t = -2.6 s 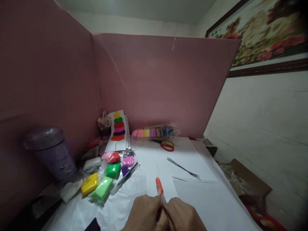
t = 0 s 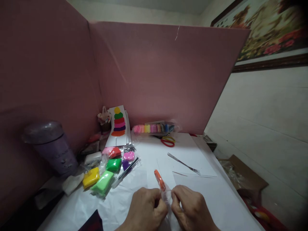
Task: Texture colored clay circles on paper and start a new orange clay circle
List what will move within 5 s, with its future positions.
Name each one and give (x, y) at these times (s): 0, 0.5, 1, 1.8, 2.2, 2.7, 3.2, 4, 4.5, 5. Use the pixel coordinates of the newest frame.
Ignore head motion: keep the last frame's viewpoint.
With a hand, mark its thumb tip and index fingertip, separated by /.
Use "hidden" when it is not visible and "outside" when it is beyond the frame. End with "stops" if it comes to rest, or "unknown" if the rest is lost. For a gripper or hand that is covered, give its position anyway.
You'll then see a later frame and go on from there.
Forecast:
clear bag of orange clay: (160, 182) (156, 185) (160, 191) (160, 194) (159, 194) (160, 196) (159, 192) (156, 190) (155, 188) (154, 187)
small piece of orange clay: hidden hidden hidden hidden hidden hidden (171, 191) (174, 193) (176, 190) (182, 189)
left hand: (160, 203)/(155, 210) (163, 202)/(158, 210) (155, 175)/(156, 176) (166, 180)/(161, 188) (164, 183)/(162, 188) (164, 187)/(163, 194) (168, 188)/(163, 186) (167, 190)/(158, 186) (165, 186)/(157, 183) (165, 186)/(157, 183)
right hand: (176, 194)/(174, 204) (172, 204)/(160, 187) (174, 195)/(163, 186) (169, 195)/(164, 199) (168, 198)/(160, 189) (169, 204)/(166, 208) (171, 191)/(169, 196) (171, 195)/(171, 201) (172, 191)/(167, 188) (175, 187)/(175, 195)

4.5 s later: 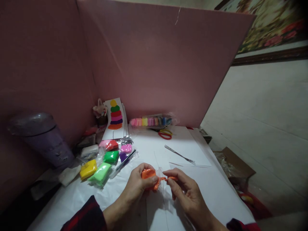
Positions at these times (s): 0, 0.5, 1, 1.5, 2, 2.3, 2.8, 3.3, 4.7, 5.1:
clear bag of orange clay: (151, 178) (151, 177) (150, 176) (148, 175) (149, 173) (149, 174) (149, 174) (146, 172) (160, 183) (158, 191)
small piece of orange clay: (172, 178) (178, 178) (176, 173) hidden hidden hidden (177, 182) (173, 173) hidden hidden
left hand: (161, 176)/(153, 173) (161, 176)/(153, 173) (161, 173)/(151, 172) (159, 172)/(151, 170) (157, 169)/(151, 168) (159, 173)/(153, 168) (159, 170)/(152, 167) (155, 166)/(149, 166) (160, 178)/(156, 174) (162, 176)/(159, 180)
right hand: (168, 180)/(163, 177) (171, 176)/(170, 183) (179, 163)/(169, 169) (172, 166)/(170, 174) (166, 178)/(158, 171) (161, 186)/(154, 175) (175, 167)/(165, 169) (174, 166)/(167, 166) (169, 173)/(172, 183) (166, 177)/(167, 182)

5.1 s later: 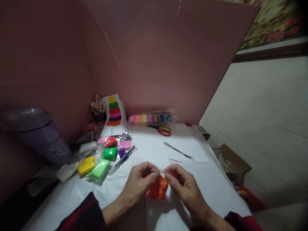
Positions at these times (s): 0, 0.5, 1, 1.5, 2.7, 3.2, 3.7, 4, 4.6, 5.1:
clear bag of orange clay: (157, 187) (159, 192) (161, 196) (158, 190) (159, 190) (160, 191) (160, 196) (160, 197) (161, 200) (163, 194)
left hand: (162, 172)/(158, 176) (161, 177)/(159, 181) (161, 176)/(159, 180) (160, 174)/(159, 179) (161, 174)/(158, 175) (162, 177)/(160, 174) (163, 178)/(160, 179) (162, 178)/(160, 181) (165, 181)/(162, 182) (164, 177)/(161, 179)
right hand: (165, 172)/(166, 178) (165, 176)/(166, 184) (166, 177)/(168, 185) (163, 177)/(165, 180) (166, 176)/(168, 180) (166, 178)/(170, 181) (164, 179)/(168, 183) (164, 179)/(167, 184) (165, 182)/(169, 185) (165, 179)/(166, 182)

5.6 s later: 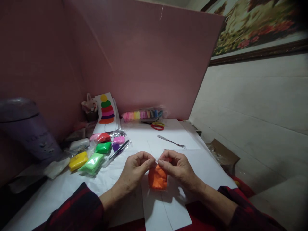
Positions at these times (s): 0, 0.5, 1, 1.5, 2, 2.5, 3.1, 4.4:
clear bag of orange clay: (158, 177) (158, 176) (155, 174) (154, 176) (154, 182) (158, 172) (157, 174) (98, 136)
left hand: (156, 159)/(154, 162) (157, 160)/(155, 163) (156, 159)/(154, 162) (157, 160)/(154, 164) (159, 164)/(155, 167) (156, 159)/(153, 163) (153, 155)/(153, 161) (91, 126)/(91, 126)
right hand: (158, 161)/(161, 165) (158, 160)/(162, 165) (158, 160)/(162, 164) (158, 160)/(163, 165) (157, 164)/(161, 169) (160, 156)/(164, 161) (162, 155)/(164, 162) (160, 153)/(162, 158)

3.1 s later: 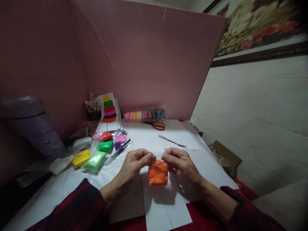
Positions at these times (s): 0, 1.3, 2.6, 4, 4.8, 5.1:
clear bag of orange clay: (158, 172) (101, 134) (92, 144) stops
left hand: (155, 154)/(154, 160) (94, 125)/(94, 124) (154, 153)/(150, 155) (156, 157)/(150, 157) (153, 152)/(152, 154) (155, 155)/(153, 156)
right hand: (163, 154)/(165, 160) (162, 151)/(163, 157) (154, 157)/(153, 158) (154, 161)/(152, 163) (155, 158)/(152, 161) (156, 159)/(152, 160)

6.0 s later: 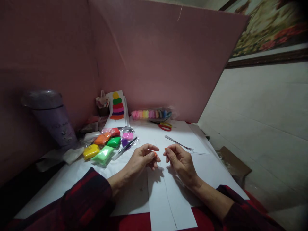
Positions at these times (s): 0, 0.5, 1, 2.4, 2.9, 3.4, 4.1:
clear bag of orange clay: (103, 139) (103, 139) (103, 139) (111, 134) (146, 171) (148, 167) (161, 156)
left hand: (161, 152)/(159, 151) (162, 152)/(158, 155) (164, 157)/(158, 162) (113, 125)/(116, 124) (154, 156)/(154, 159) (155, 153)/(153, 154) (160, 165)/(152, 174)
right hand: (167, 150)/(166, 155) (163, 154)/(163, 155) (163, 161)/(159, 159) (161, 152)/(162, 157) (161, 155)/(156, 165) (158, 160)/(157, 166) (163, 163)/(162, 170)

